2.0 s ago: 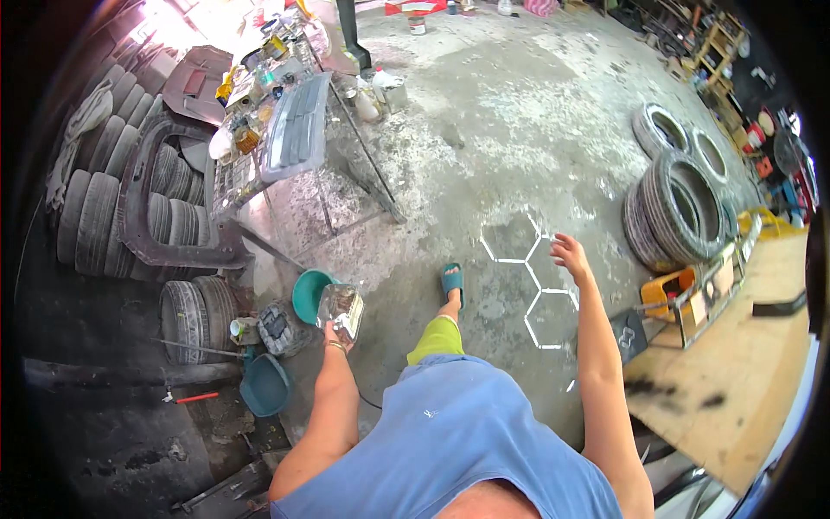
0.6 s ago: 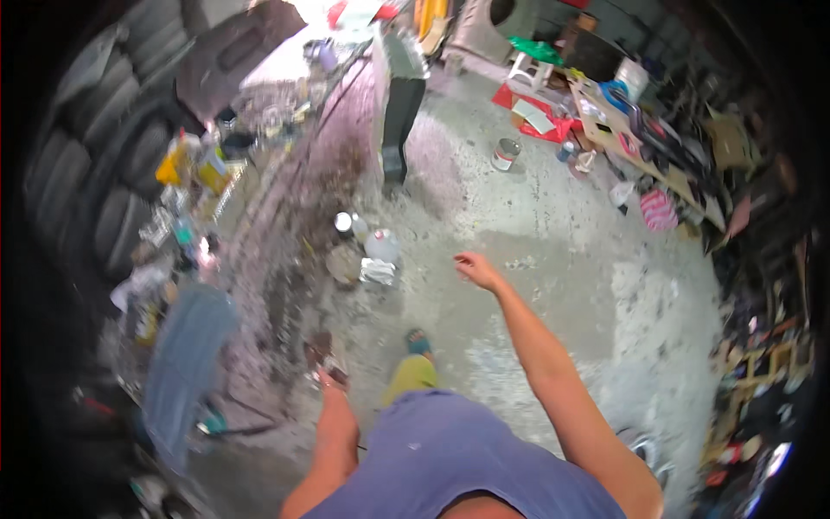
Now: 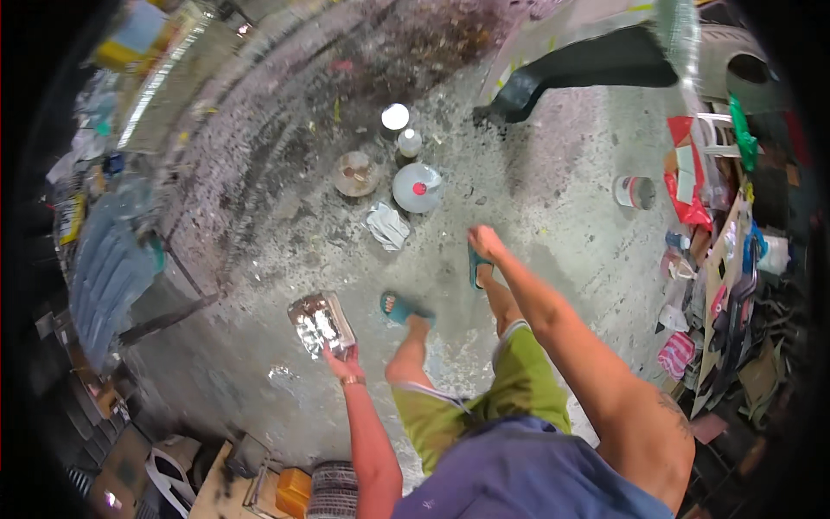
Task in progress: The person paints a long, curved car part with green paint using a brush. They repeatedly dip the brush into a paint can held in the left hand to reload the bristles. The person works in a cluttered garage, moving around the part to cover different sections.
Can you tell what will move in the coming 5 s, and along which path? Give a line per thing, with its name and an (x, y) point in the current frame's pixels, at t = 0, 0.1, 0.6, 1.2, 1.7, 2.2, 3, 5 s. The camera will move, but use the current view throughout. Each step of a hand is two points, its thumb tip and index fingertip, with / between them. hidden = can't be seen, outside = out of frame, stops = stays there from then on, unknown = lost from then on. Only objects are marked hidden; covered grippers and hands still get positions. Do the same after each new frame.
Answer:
clear cut-open plastic container: (322, 324) (343, 330) (437, 306) (458, 269) (462, 255) (448, 249) (372, 272) (348, 268)
large plastic jug with red cap: (416, 188) (416, 188) (426, 195) (537, 223) (557, 225) (521, 225) (413, 185) (416, 185)
left hand: (321, 344)/(329, 337) (345, 348)/(348, 343) (433, 321)/(428, 331) (461, 281)/(430, 295) (468, 267)/(434, 279) (451, 261)/(418, 275) (369, 293)/(363, 297) (353, 296)/(362, 297)
right hand: (468, 239)/(469, 236) (460, 207)/(461, 197) (442, 203)/(441, 194) (506, 248)/(507, 242) (510, 244)/(513, 243) (507, 239)/(515, 229) (432, 198)/(431, 190) outside

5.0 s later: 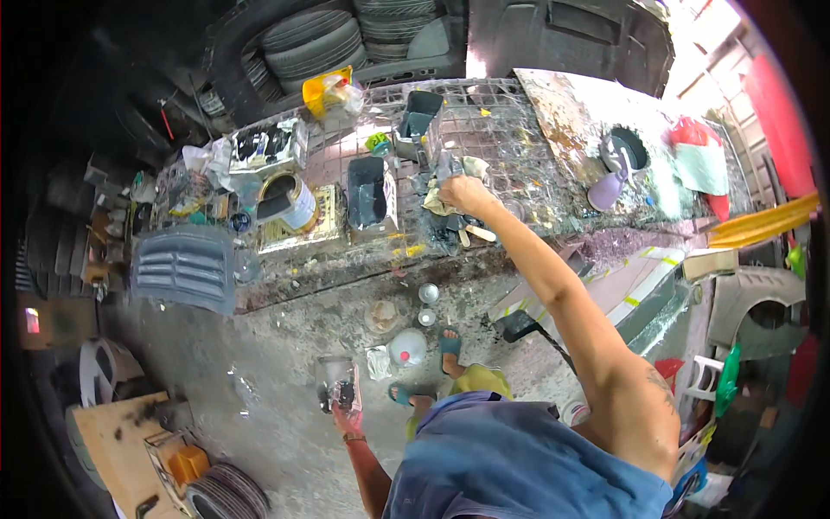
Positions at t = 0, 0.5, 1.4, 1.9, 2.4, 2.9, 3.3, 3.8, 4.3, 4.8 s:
clear cut-open plastic container: (337, 384) (347, 395) (354, 371) (370, 360) (410, 381) (486, 437) (557, 449) (597, 442) (641, 408) (669, 368)
small wooden-handled paintbrush: hidden hidden hidden (525, 146) (436, 391) (503, 451) (571, 469) (616, 459) (666, 422) (708, 387)
left hand: (332, 402)/(336, 401) (342, 412)/(350, 414) (347, 388)/(350, 391) (357, 373)/(356, 364) (394, 383)/(373, 370) (478, 436)/(456, 412) (555, 449)/(538, 426) (598, 438)/(584, 425) (642, 405)/(629, 391) (666, 365)/(658, 354)
right hand: (444, 189)/(449, 188) (430, 174)/(440, 176) (447, 168)/(447, 165) (530, 143)/(528, 149) (437, 395)/(438, 387) (511, 450)/(510, 450) (578, 467)/(573, 471) (624, 458)/(619, 458) (673, 422)/(668, 425) (711, 389)/(709, 387)

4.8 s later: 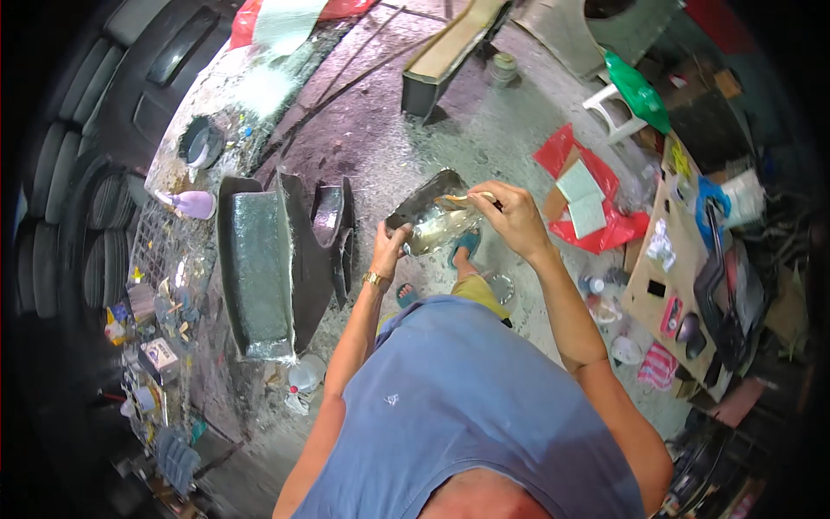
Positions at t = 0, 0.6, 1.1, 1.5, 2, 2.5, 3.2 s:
clear cut-open plastic container: (433, 214) (419, 169) (392, 142) (362, 132) (342, 127) (304, 129) (257, 133)
small wooden-handled paintbrush: (464, 201) (433, 129) (405, 129) (379, 114) (348, 103) (302, 103) (237, 102)
left hand: (407, 226)/(401, 217) (402, 175)/(384, 191) (382, 146)/(361, 166) (355, 137)/(339, 162) (338, 129)/(330, 163) (314, 125)/(313, 165) (266, 136)/(281, 157)
right hand: (474, 198)/(474, 194) (435, 127)/(435, 125) (408, 120)/(411, 123) (382, 103)/(384, 104) (346, 91)/(349, 92) (301, 95)/(304, 98) (235, 93)/(235, 95)

